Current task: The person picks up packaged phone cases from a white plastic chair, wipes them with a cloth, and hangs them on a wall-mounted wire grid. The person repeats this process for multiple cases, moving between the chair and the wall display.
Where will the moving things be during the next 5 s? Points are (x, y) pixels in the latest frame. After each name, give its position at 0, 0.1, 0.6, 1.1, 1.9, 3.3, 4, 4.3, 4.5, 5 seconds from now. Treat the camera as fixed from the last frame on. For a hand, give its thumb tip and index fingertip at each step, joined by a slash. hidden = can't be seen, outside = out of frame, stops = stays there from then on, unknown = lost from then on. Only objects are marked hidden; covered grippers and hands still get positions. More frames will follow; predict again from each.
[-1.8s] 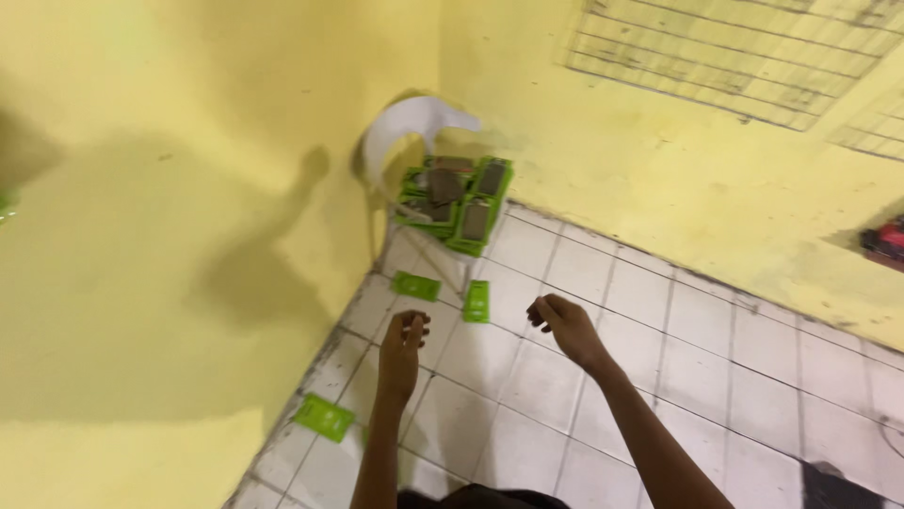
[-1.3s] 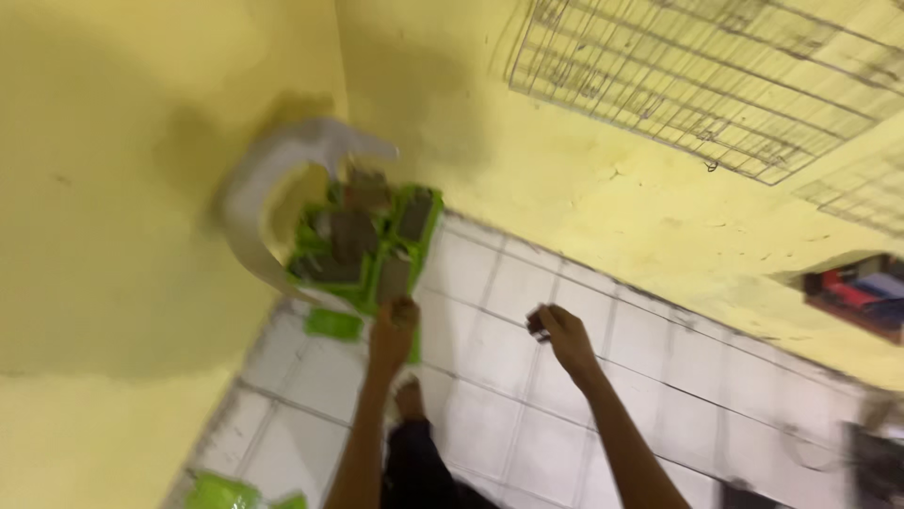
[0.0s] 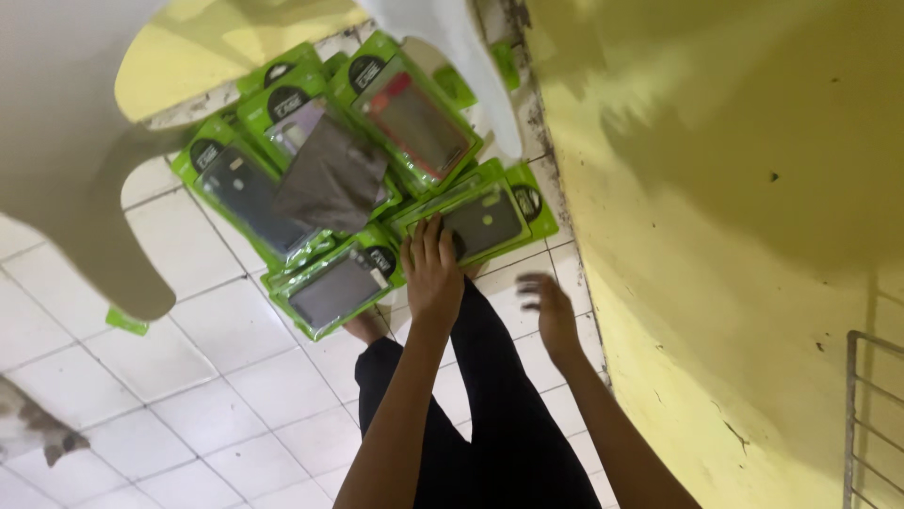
black phone case in green package: (477, 223) (470, 239) (404, 295) (351, 288) (316, 328) hidden outside outside hidden outside
gray-brown wiping cloth: (332, 180) (332, 180) (332, 180) (332, 180) (373, 168) hidden outside hidden hidden (339, 492)
left hand: (449, 261)/(442, 226) (440, 279)/(433, 245) (396, 353)/(365, 312) (366, 336)/(289, 311) (308, 363)/(297, 327) unknown
right hand: (547, 278)/(524, 281) (559, 251)/(542, 240) (497, 250)/(490, 223) (364, 280)/(362, 270) (365, 135)/(358, 127) unknown

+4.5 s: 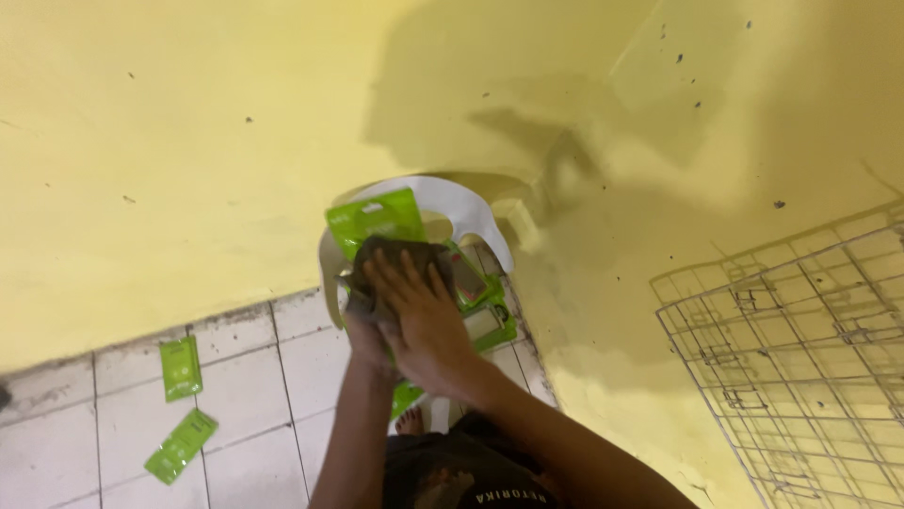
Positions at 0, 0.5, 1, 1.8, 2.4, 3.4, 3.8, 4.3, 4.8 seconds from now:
black phone case in green package: (384, 238) (371, 289) (400, 346) (358, 384) outside outside hidden hidden hidden
gray-brown wiping cloth: (395, 276) (469, 285) (418, 317) (432, 309) (432, 309) hidden hidden hidden hidden
left hand: (351, 273)/(390, 241) (359, 289)/(373, 280) (391, 341)/(396, 341) (342, 390)/(350, 381) outside outside unknown
right hand: (376, 315)/(363, 256) (477, 275)/(476, 275) (425, 311)/(423, 310) (388, 315)/(384, 331) outside outside outside unknown

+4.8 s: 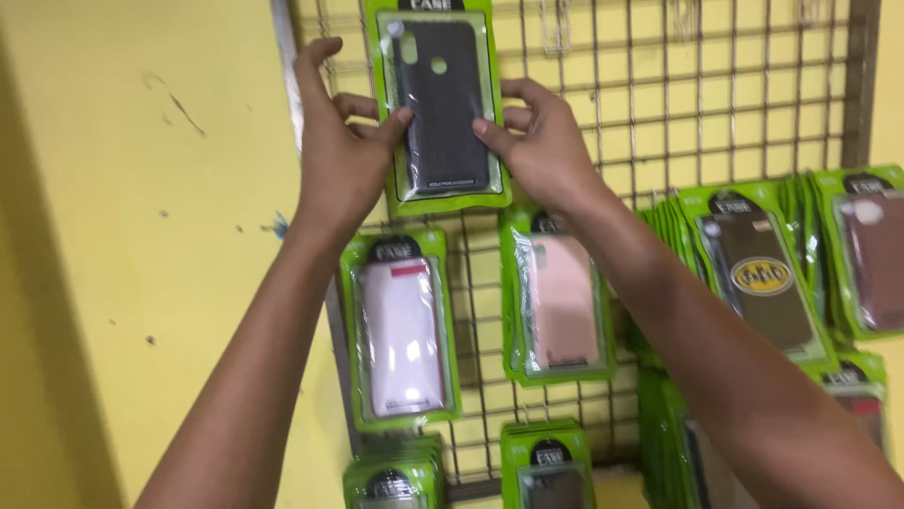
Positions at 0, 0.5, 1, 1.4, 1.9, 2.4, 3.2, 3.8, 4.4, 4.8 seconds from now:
black phone case in green package: (441, 96) (446, 75) (447, 92) (449, 93) (448, 91) (451, 119) hidden hidden hidden hidden
left hand: (403, 123)/(334, 48) (418, 110)/(406, 50) (419, 125)/(406, 70) (423, 129)/(411, 75) (426, 139)/(412, 82) (420, 149)/(408, 115) (756, 449)/(748, 393) outside outside outside
right hand: (479, 127)/(490, 91) (477, 91)/(494, 64) (476, 106)/(496, 80) (477, 109)/(497, 82) (474, 119)/(503, 99) (508, 135)/(532, 103) (872, 427)/(853, 381) outside outside outside

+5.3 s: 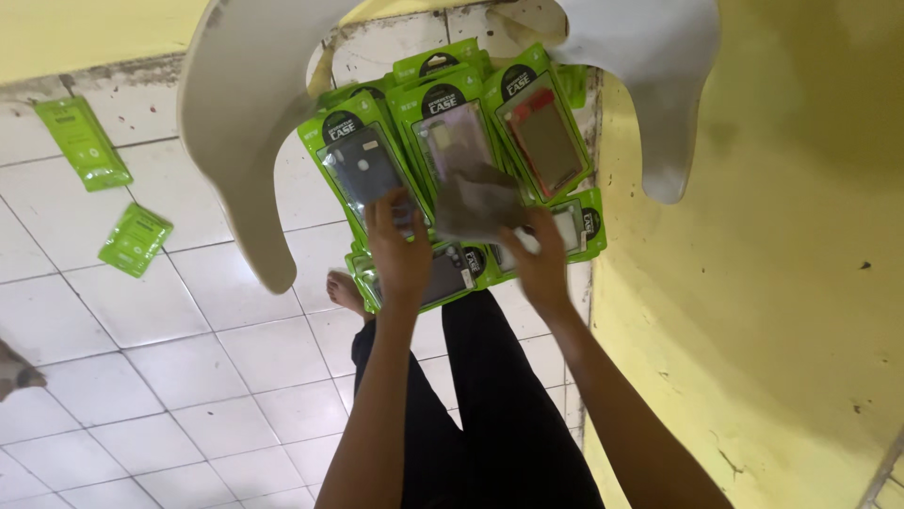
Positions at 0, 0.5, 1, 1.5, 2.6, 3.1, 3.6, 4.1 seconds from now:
gray-brown wiping cloth: (477, 205) (604, 333) (602, 357) hidden hidden hidden hidden (522, 298)
lilac phone case in green package: (455, 144) (454, 147) (435, 138) outside hidden hidden outside (386, 404)
left hand: (419, 214)/(405, 190) (497, 148)/(438, 117) (453, 182)/(427, 138) outside unknown
right hand: (502, 234)/(509, 217) (660, 323)/(636, 304) (629, 349)/(600, 331) unknown

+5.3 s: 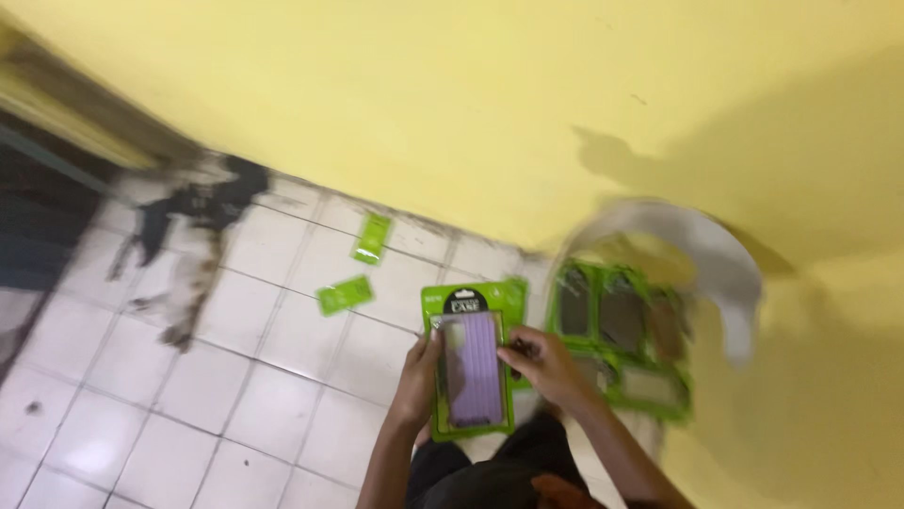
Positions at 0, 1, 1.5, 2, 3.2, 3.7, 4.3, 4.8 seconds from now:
lilac phone case in green package: (469, 362) (93, 312) (0, 134) hidden hidden hidden hidden hidden
left hand: (432, 335)/(455, 335) (51, 338)/(55, 341) outside unknown
right hand: (501, 359)/(506, 364) (138, 301)/(147, 305) (55, 139)/(66, 146) unknown

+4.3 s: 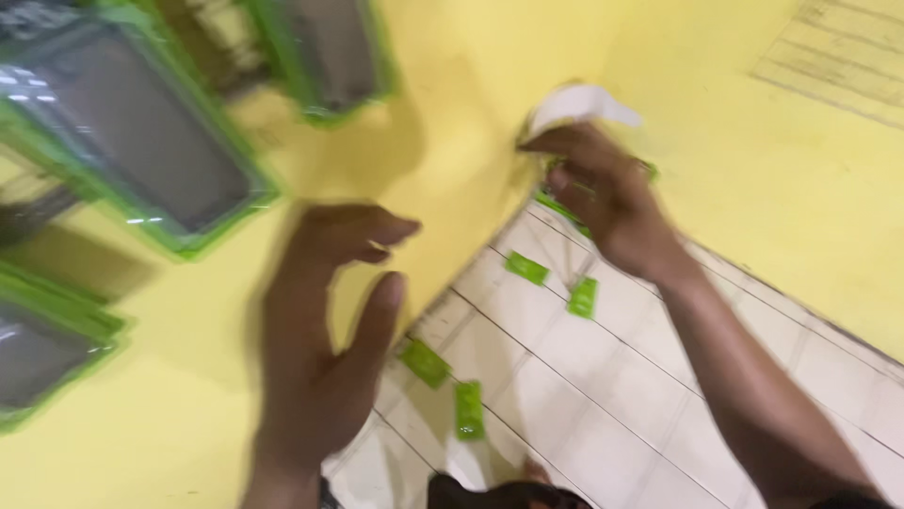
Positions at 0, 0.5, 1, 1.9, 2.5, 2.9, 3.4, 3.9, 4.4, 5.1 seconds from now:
gray-brown wiping cloth: hidden (552, 198) (552, 198) (552, 198) (555, 193) (598, 151) (720, 25) (704, 127) (692, 160) (696, 65)
dark navy phone case with sticker in green package: hidden (528, 226) (528, 226) (528, 226) (532, 216) (548, 195) (650, 151) (658, 166) (647, 169) (666, 154)
left hand: (387, 306)/(391, 267) (513, 307)/(516, 301) (580, 225)/(581, 226) (567, 192)/(562, 193) (556, 223)/(528, 231) (558, 205)/(536, 209) (654, 166)/(623, 168) (647, 189)/(650, 173) (642, 190)/(645, 173) (654, 170)/(653, 160)
right hand: (557, 182)/(534, 157) (666, 318)/(659, 309) (678, 223)/(673, 224) (583, 188)/(579, 186) (570, 195)/(570, 191) (609, 150)/(604, 147) (732, 44)/(718, 10) (725, 123)/(698, 95) (725, 171)/(686, 150) (713, 116)/(697, 89)

